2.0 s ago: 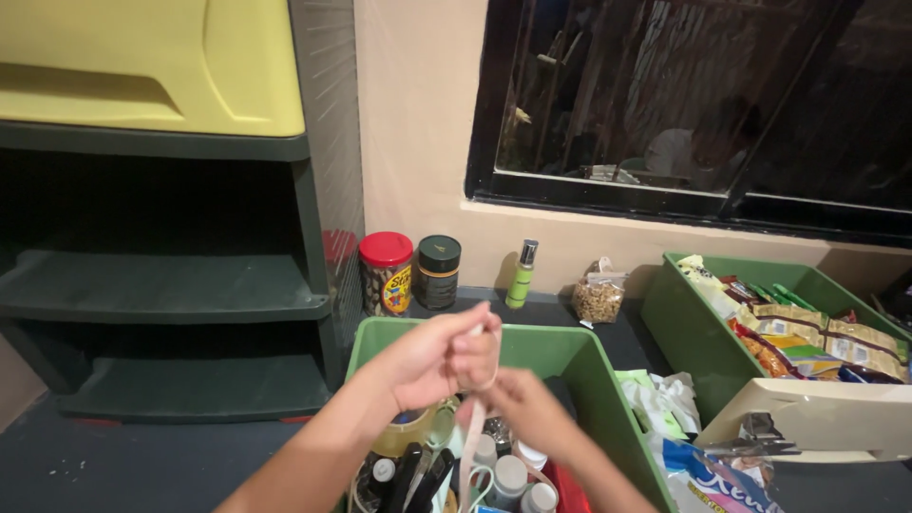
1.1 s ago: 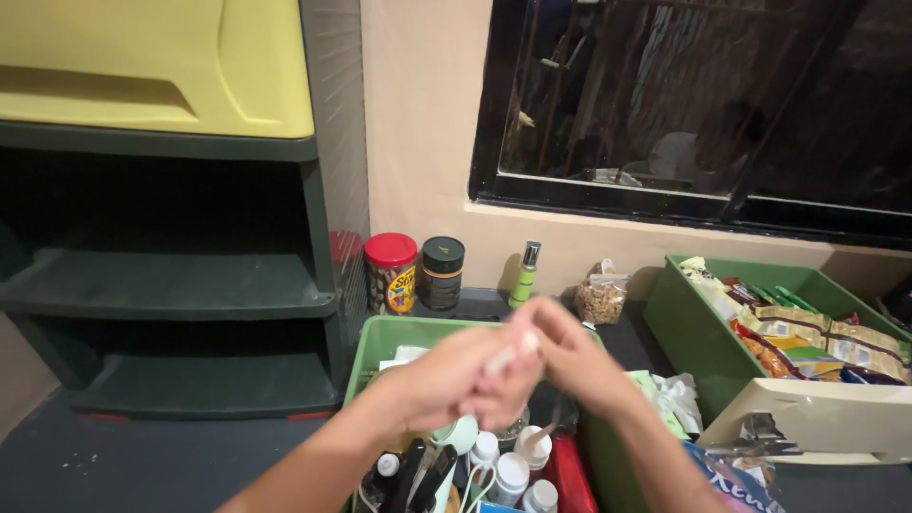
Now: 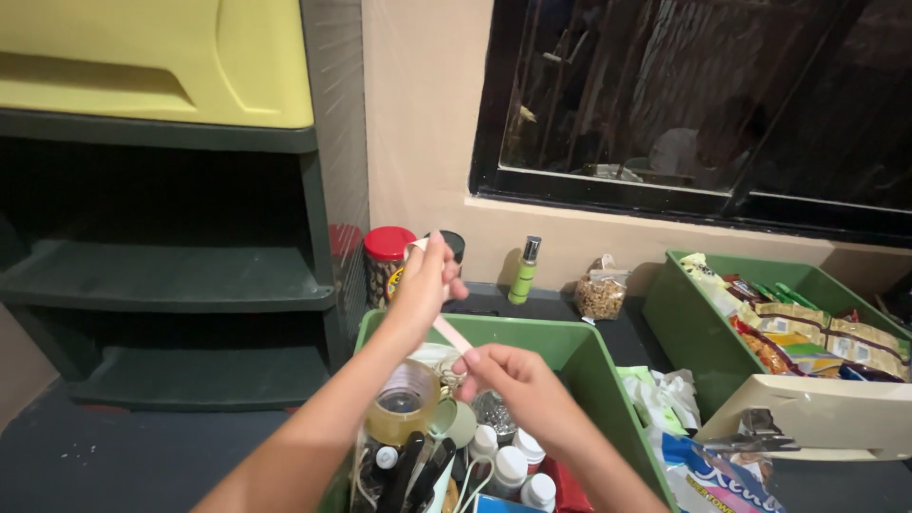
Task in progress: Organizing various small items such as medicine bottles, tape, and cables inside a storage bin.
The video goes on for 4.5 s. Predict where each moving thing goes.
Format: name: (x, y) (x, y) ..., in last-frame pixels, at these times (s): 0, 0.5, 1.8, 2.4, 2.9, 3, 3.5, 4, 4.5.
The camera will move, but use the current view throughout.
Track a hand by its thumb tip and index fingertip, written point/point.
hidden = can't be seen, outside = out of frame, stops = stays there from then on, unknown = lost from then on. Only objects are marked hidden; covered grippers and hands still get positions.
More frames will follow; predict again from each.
pale pink measuring tape: (447, 332) (496, 319) (454, 330) (455, 331) (369, 373) (367, 383) (360, 373) (395, 408) (395, 408)
left hand: (433, 235)/(450, 259) (480, 296)/(465, 367) (472, 297)/(475, 345) (451, 303)/(473, 310) (385, 389)/(348, 365) (377, 400)/(351, 388) (355, 401)/(346, 388) (369, 374)/(378, 360) (464, 327)/(463, 313)
right hand: (472, 356)/(455, 374) (553, 277)/(538, 295) (516, 312)/(466, 361) (482, 305)/(442, 319) (388, 383)/(383, 370) (383, 386)/(374, 377) (370, 407)/(361, 402) (414, 321)/(404, 311) (506, 305)/(498, 289)

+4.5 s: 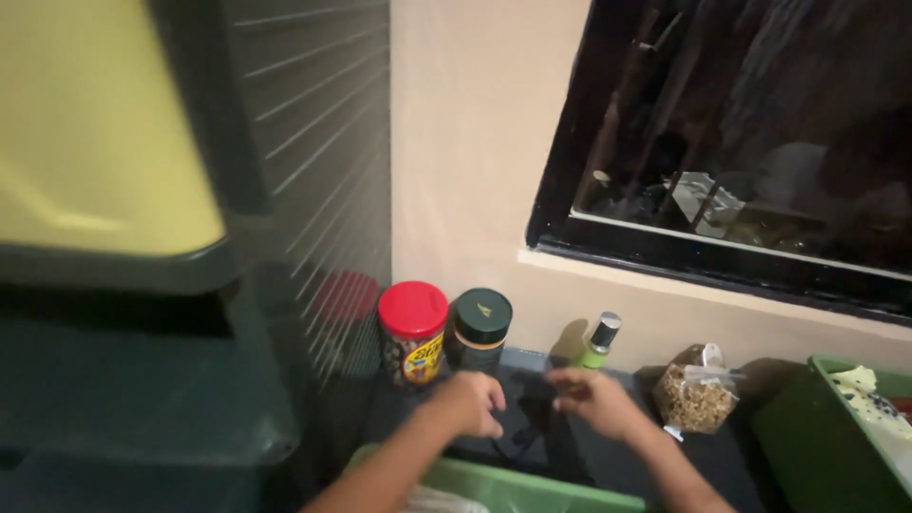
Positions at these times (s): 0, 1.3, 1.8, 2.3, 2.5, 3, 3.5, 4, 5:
black eyeglasses: (530, 425) (561, 382) (568, 496) outside outside outside outside outside hidden
left hand: (498, 436)/(499, 410) (573, 394)/(576, 395) outside/(582, 428) outside outside outside outside outside outside
right hand: (558, 405)/(550, 378) (598, 355)/(556, 349) (616, 455)/(565, 451) outside outside outside outside outside outside

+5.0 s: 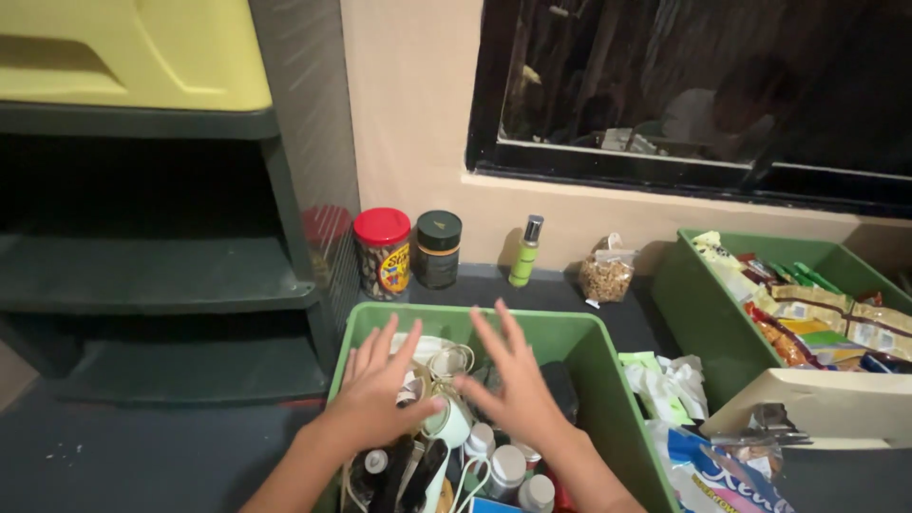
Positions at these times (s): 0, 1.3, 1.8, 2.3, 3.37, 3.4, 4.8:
pale pink measuring tape: (408, 385) (408, 385) (408, 385) (376, 376) outside outside outside
black eyeglasses: hidden (498, 371) (498, 371) (491, 361) (427, 476) (417, 481) (146, 440)
green plastic drawer of household items: (484, 430) (472, 406) (464, 399) (462, 395) (418, 458) (412, 458) (231, 441)
left hand: (442, 409)/(418, 321) (324, 362)/(356, 375) (294, 380)/(344, 376) (257, 372)/(347, 362) outside/(203, 482) outside/(185, 489) outside
right hand: (455, 384)/(466, 315) (622, 366)/(624, 356) (611, 377)/(596, 362) (619, 370)/(597, 360) (592, 470)/(545, 482) (582, 475)/(536, 487) (215, 472)/(246, 414)

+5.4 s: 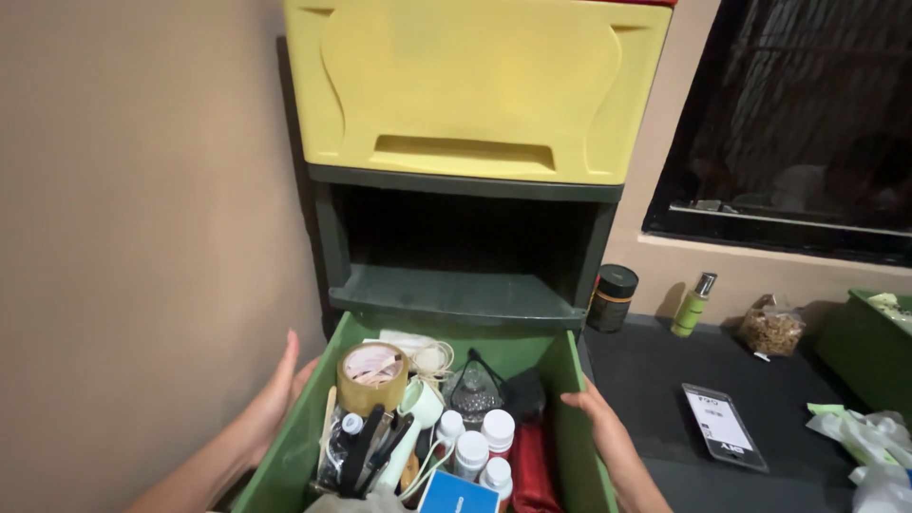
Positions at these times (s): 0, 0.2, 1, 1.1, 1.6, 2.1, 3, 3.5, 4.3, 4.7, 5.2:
black eyeglasses: (475, 379) (475, 374) (472, 374) (473, 374) (460, 366) stops
green plastic drawer of household items: (439, 435) (439, 431) (438, 435) (442, 438) (448, 439) (405, 431) stops
flat clear package with white label: (722, 426) (722, 426) (722, 426) (722, 426) (722, 426) (722, 426) (736, 424) (725, 410) (659, 335) (507, 352) (456, 382)
left hand: (293, 336)/(345, 363) (301, 330)/(349, 355) (297, 337)/(345, 356) (300, 340)/(346, 357) (353, 314)/(347, 327) (600, 263)/(599, 282) (749, 388)/(720, 395) (739, 393)/(701, 391) (656, 340)/(611, 310) (510, 355)/(464, 318) (451, 385)/(445, 357)
right hand: (571, 399)/(561, 371) (564, 401)/(557, 365) (563, 388)/(562, 357) (563, 385)/(561, 357) (585, 370)/(592, 350) (744, 322)/(737, 305) (778, 396)/(760, 394) (742, 406)/(736, 407) (688, 325)/(672, 317) (545, 347)/(532, 329) (474, 404)/(463, 382)

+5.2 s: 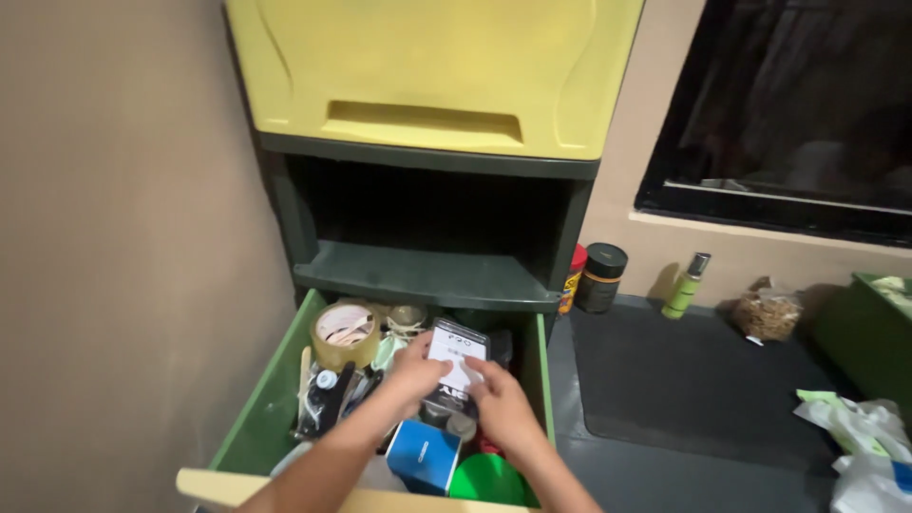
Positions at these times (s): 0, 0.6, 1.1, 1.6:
flat clear package with white label: (456, 363) (514, 356) (525, 350) (522, 352)
left hand: (451, 366)/(446, 338) (512, 357)/(496, 332) (529, 355)/(531, 336) (527, 353)/(517, 340)
right hand: (474, 387)/(464, 364) (505, 410)/(523, 365) (528, 394)/(532, 366) (512, 401)/(526, 358)

